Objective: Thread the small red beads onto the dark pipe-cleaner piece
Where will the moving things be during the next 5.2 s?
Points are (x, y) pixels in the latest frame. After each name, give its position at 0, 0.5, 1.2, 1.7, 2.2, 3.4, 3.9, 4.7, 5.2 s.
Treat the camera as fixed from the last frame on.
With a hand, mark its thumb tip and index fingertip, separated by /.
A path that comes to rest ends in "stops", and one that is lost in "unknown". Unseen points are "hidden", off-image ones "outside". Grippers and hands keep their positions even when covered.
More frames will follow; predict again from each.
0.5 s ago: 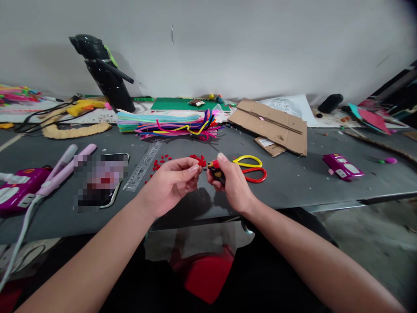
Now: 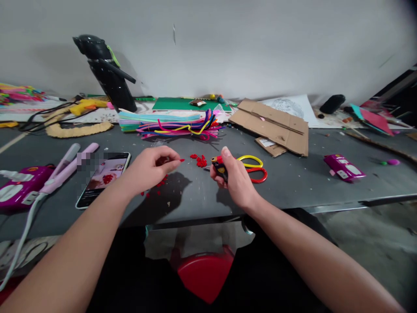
black and gold lighter: (220, 168) (217, 170) (225, 163) (234, 153) (231, 152) (282, 125) (226, 162) (217, 175) (216, 167)
small red bead-like piece: (182, 160) (173, 169) (173, 172) hidden hidden hidden hidden hidden hidden
small red bead-like piece: (194, 156) (194, 156) (194, 156) (194, 156) (195, 156) (184, 181) (188, 201) (189, 213) (184, 224)
left hand: (182, 166)/(180, 167) (172, 171)/(172, 173) (168, 171)/(165, 174) (191, 158)/(192, 158) (190, 158)/(191, 160) (186, 167)/(185, 171) (191, 171)/(191, 174) (188, 179)/(193, 181) (196, 178)/(197, 178)
right hand: (223, 146)/(213, 178) (217, 152)/(212, 182) (228, 147)/(221, 177) (236, 138)/(234, 162) (232, 139)/(230, 161) (278, 115)/(268, 132) (226, 153)/(222, 166) (196, 177)/(200, 182) (198, 171)/(201, 175)

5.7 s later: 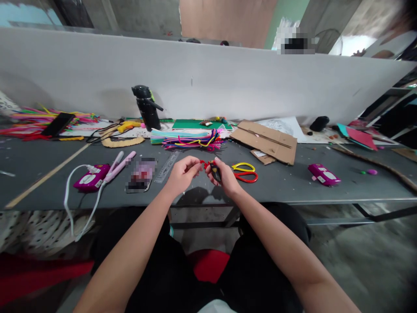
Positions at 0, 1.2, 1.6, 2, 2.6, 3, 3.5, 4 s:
right hand: (214, 158)/(207, 172) (213, 161)/(210, 179) stops

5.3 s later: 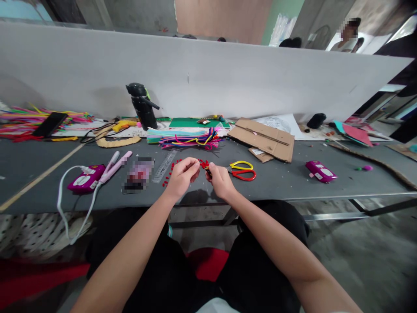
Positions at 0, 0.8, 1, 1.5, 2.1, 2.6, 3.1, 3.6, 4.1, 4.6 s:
small red bead-like piece: (200, 163) (175, 167) (180, 167) (181, 167) (179, 168) hidden hidden hidden hidden hidden
left hand: (201, 164)/(198, 170) (176, 167)/(174, 170) (181, 168)/(178, 172) (180, 169)/(179, 171) (179, 168)/(179, 170) (176, 165)/(176, 168) (174, 171)/(178, 171) (174, 173)/(179, 171) (193, 161)/(193, 160) (197, 157)/(195, 160)
right hand: (211, 162)/(208, 181) (214, 159)/(213, 177) (212, 161)/(213, 177) (214, 163)/(216, 179) (216, 163)/(219, 178) (216, 163)/(219, 178) (214, 163)/(218, 177) (213, 163)/(218, 177) (213, 163)/(218, 176) (211, 162)/(215, 176)

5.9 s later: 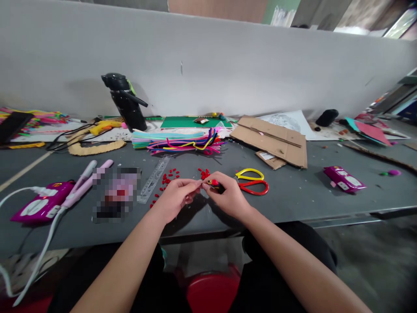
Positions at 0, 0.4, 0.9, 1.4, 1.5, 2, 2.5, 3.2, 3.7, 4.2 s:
right hand: (206, 187)/(203, 187) (205, 185)/(202, 186) (207, 184)/(206, 187) (208, 184)/(207, 189) (208, 184)/(207, 189) (217, 174)/(216, 193) (214, 179)/(212, 195) (215, 177)/(213, 194) stops

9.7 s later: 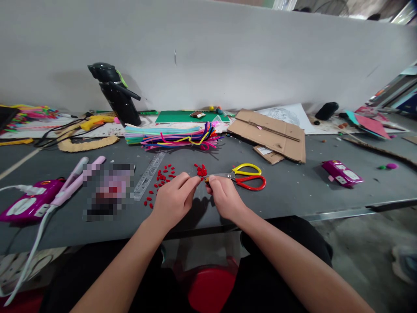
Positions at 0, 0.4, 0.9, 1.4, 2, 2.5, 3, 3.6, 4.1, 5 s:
black and gold lighter: (208, 183) (208, 183) (208, 184) (215, 178) (212, 181) (220, 182) (231, 174) (232, 169) (230, 169) (223, 170)
small red bead-like piece: (201, 178) (201, 179) (201, 179) (168, 170) (169, 182) (172, 189) hidden hidden hidden hidden
left hand: (194, 186)/(200, 182) (193, 186)/(199, 181) (193, 186)/(200, 181) (168, 175)/(170, 177) (169, 184)/(169, 185) (171, 187)/(170, 190) (172, 177)/(173, 179) (197, 174)/(199, 173) (199, 169)/(197, 173) (193, 172)/(193, 174)
right hand: (211, 176)/(211, 193) (210, 175)/(212, 192) (210, 176)/(212, 192) (216, 167)/(216, 188) (213, 172)/(216, 192) (210, 184)/(215, 188) (215, 173)/(219, 181) (217, 169)/(224, 179) (217, 170)/(221, 178) (209, 168)/(206, 169)

